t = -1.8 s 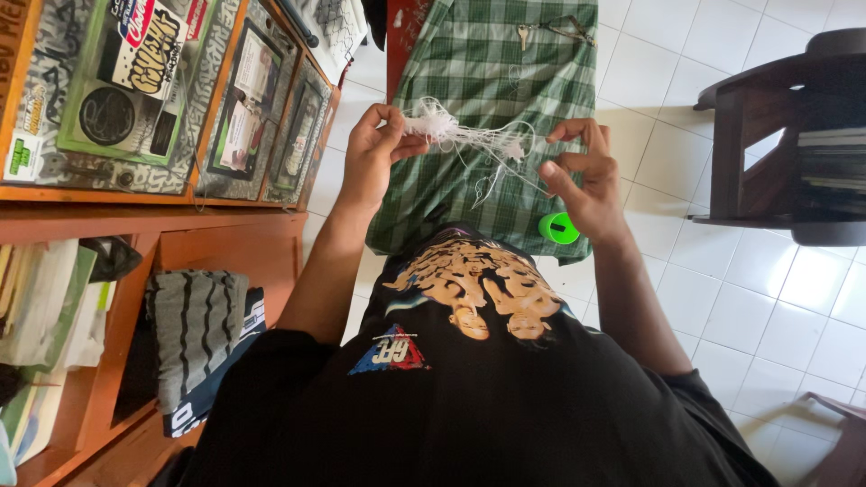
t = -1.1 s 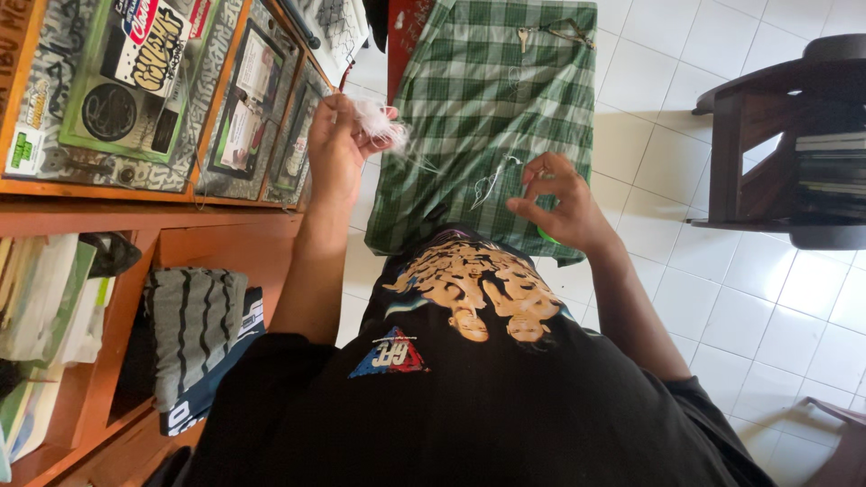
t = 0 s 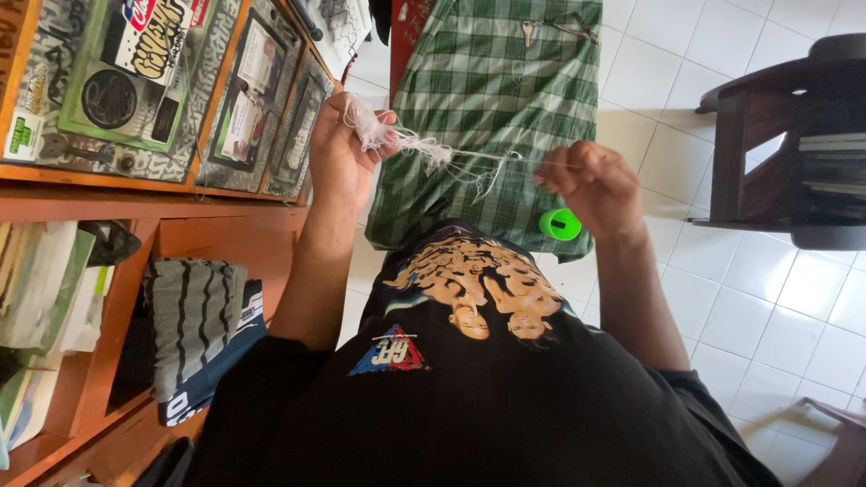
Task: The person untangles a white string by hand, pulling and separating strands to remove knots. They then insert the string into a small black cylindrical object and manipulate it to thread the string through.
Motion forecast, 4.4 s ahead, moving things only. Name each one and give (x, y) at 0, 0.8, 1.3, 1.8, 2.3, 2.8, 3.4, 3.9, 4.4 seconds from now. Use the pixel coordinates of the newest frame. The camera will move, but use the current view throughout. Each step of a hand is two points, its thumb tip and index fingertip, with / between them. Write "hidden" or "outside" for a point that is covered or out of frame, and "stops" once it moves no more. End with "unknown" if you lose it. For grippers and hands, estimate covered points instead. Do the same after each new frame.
tangled white string bundle: (376, 130) (276, 121) (475, 162) (489, 171) (445, 158) (320, 117) (467, 174) (454, 159) (532, 167)
left hand: (348, 107)/(356, 99) (230, 96)/(239, 96) (453, 139)/(455, 134) (482, 158)/(482, 147) (454, 160)/(452, 146) (311, 109)/(307, 105) (462, 180)/(458, 160) (435, 149)/(436, 143) (522, 166)/(519, 164)
right hand: (592, 157)/(589, 185) (684, 130)/(677, 169) (503, 178)/(510, 161) (497, 190)/(503, 182) (592, 156)/(582, 164) (748, 133)/(741, 172) (534, 170)/(538, 158) (561, 197)/(570, 216) (540, 175)/(543, 165)

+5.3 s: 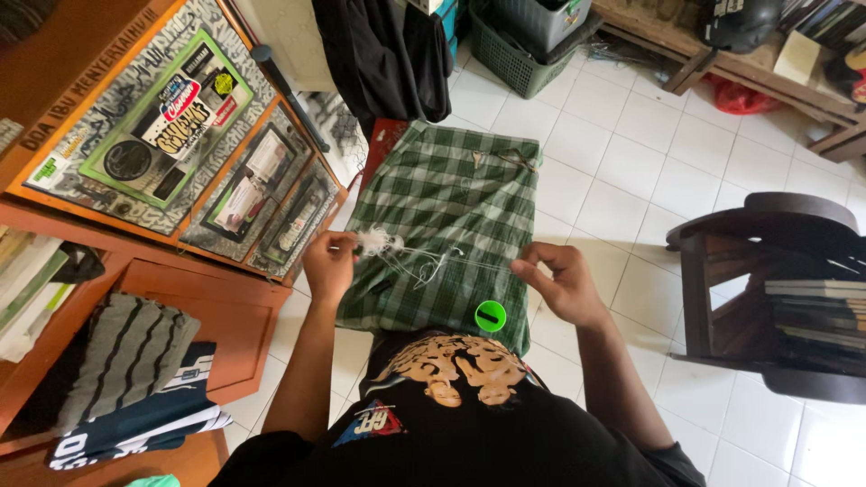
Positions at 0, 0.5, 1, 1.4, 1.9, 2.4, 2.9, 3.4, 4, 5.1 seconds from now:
tangled white string bundle: (377, 243) (400, 245) (439, 257) (461, 255) (453, 239) (494, 235) (518, 236) (516, 231) (467, 266) (329, 244)
left hand: (346, 240)/(348, 239) (403, 248)/(402, 237) (403, 257)/(400, 262) (378, 253)/(362, 261) (350, 220)/(329, 238) (325, 200)/(312, 230) (295, 194)/(286, 228) (314, 208)/(294, 228) (485, 268)/(487, 271) (354, 239)/(341, 235)
right hand: (522, 266)/(531, 279) (504, 246)/(496, 253) (541, 236)/(536, 239) (544, 242)/(559, 258) (558, 225)/(573, 243) (570, 217)/(583, 238) (581, 211)/(601, 238) (587, 206)/(597, 229) (481, 223)/(479, 225) (626, 156)/(627, 158)

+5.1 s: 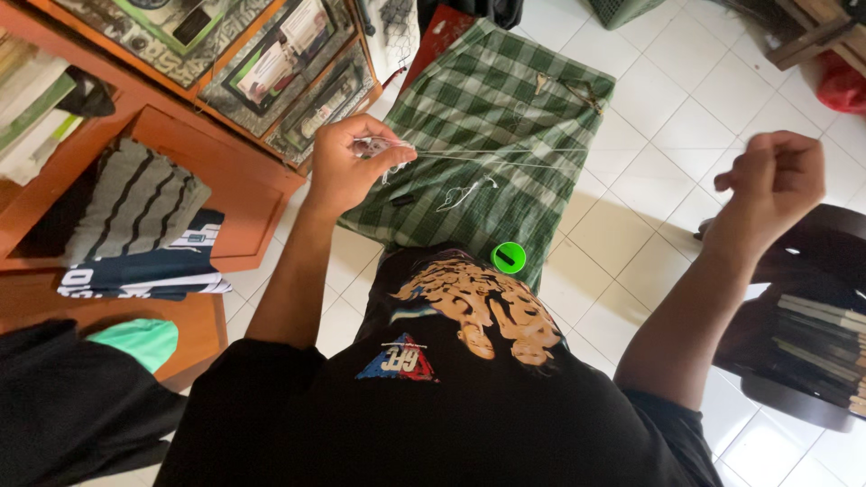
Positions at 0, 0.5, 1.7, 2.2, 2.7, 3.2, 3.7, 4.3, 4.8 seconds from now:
tangled white string bundle: (383, 152) (467, 189) (489, 179) (503, 104) hidden hidden hidden hidden hidden
small black cylindrical spool: (403, 200) (403, 200) (403, 200) (403, 200) (399, 182) (435, 185) (418, 168) (423, 201) (447, 192)
short white string piece: (463, 195) (463, 195) (463, 195) (463, 195) (463, 195) (463, 195) (463, 195) (450, 175) (468, 135)
left hand: (412, 153)/(398, 145) (483, 185)/(477, 179) (465, 150)/(460, 149) (392, 169)/(388, 171) (401, 189)/(398, 179) (433, 191)/(432, 183) (405, 174)/(419, 165) (414, 212)/(418, 201) (440, 203)/(442, 192)
right hand: (749, 144)/(750, 147) (495, 195)/(501, 188) (516, 194)/(540, 205) (535, 95)/(540, 107) (516, 95)/(525, 76) (513, 185)/(522, 167) (489, 138)/(483, 135) (442, 185)/(465, 179) (502, 104)/(500, 114)

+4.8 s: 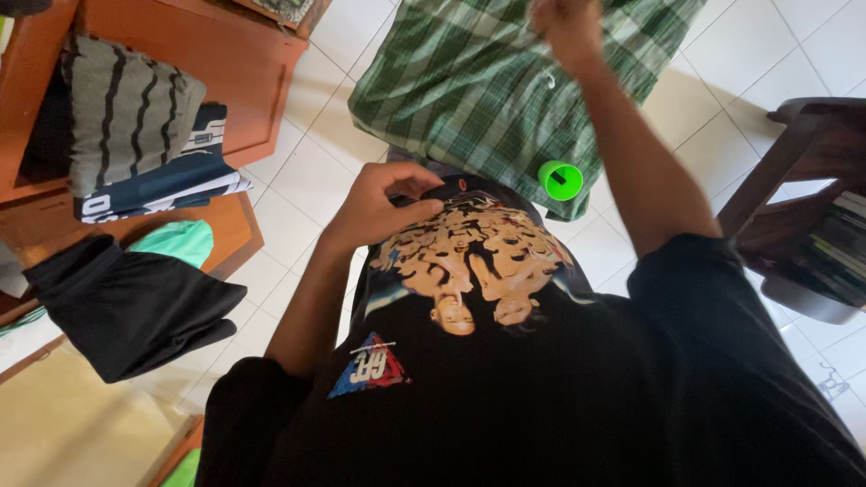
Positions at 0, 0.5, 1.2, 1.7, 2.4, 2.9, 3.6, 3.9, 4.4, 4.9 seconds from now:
small black cylindrical spool: (448, 188) (436, 185) (379, 131) (351, 111) (390, 199) (427, 176) (436, 156) (464, 234) (448, 192) (419, 176)
short white string piece: (483, 81) (522, 12) (375, 163) hidden hidden (409, 116) stops
left hand: (439, 206)/(442, 187) (430, 203)/(434, 181) (350, 144)/(380, 130) (326, 129)/(347, 106) (364, 205)/(383, 190) (411, 196)/(421, 171) (421, 179)/(428, 149) (455, 246)/(458, 230) (429, 208)/(436, 184) (407, 190)/(414, 166)
right hand: (531, 23)/(528, 36) (579, 0)/outside (448, 150)/(447, 153) (501, 136)/(505, 120) unknown

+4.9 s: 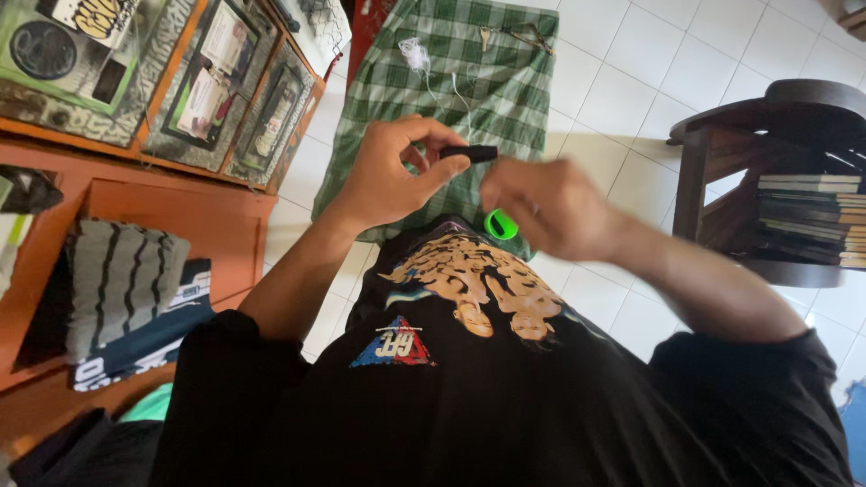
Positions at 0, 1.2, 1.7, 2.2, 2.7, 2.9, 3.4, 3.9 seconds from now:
small black cylindrical spool: (468, 154) (474, 164) (530, 168) (542, 178) (502, 156) (492, 168) (450, 148) (442, 139)
left hand: (463, 165)/(463, 146) (471, 181)/(466, 154) (526, 185)/(526, 155) (536, 196)/(533, 172) (507, 175)/(503, 141) (499, 185)/(496, 152) (456, 168)/(447, 151) (448, 154)/(443, 130)
right hand: (504, 199)/(496, 201) (515, 214)/(515, 220) (583, 135)/(581, 151) (552, 160)/(549, 168) (535, 178)/(547, 183) (508, 203)/(506, 202) (474, 202)/(473, 212) (472, 199)/(484, 208)

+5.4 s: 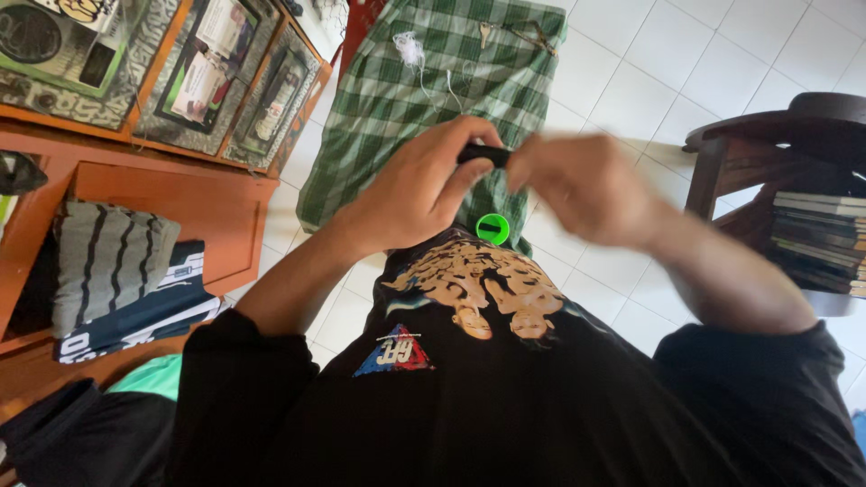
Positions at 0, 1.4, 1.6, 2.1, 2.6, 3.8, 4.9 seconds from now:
small black cylindrical spool: (486, 156) (502, 199) (484, 162) (474, 179) (486, 215) (479, 213) (482, 263)
left hand: (491, 164)/(491, 144) (505, 206)/(508, 187) (490, 171)/(488, 152) (480, 186)/(480, 172) (486, 225)/(496, 213) (486, 224)/(491, 213) (486, 269)/(494, 260)
right hand: (529, 180)/(520, 185) (533, 144)/(528, 156) (517, 206)/(516, 209) (497, 227)/(500, 228) (693, 118)/(739, 34) (805, 217)/(832, 108) outside

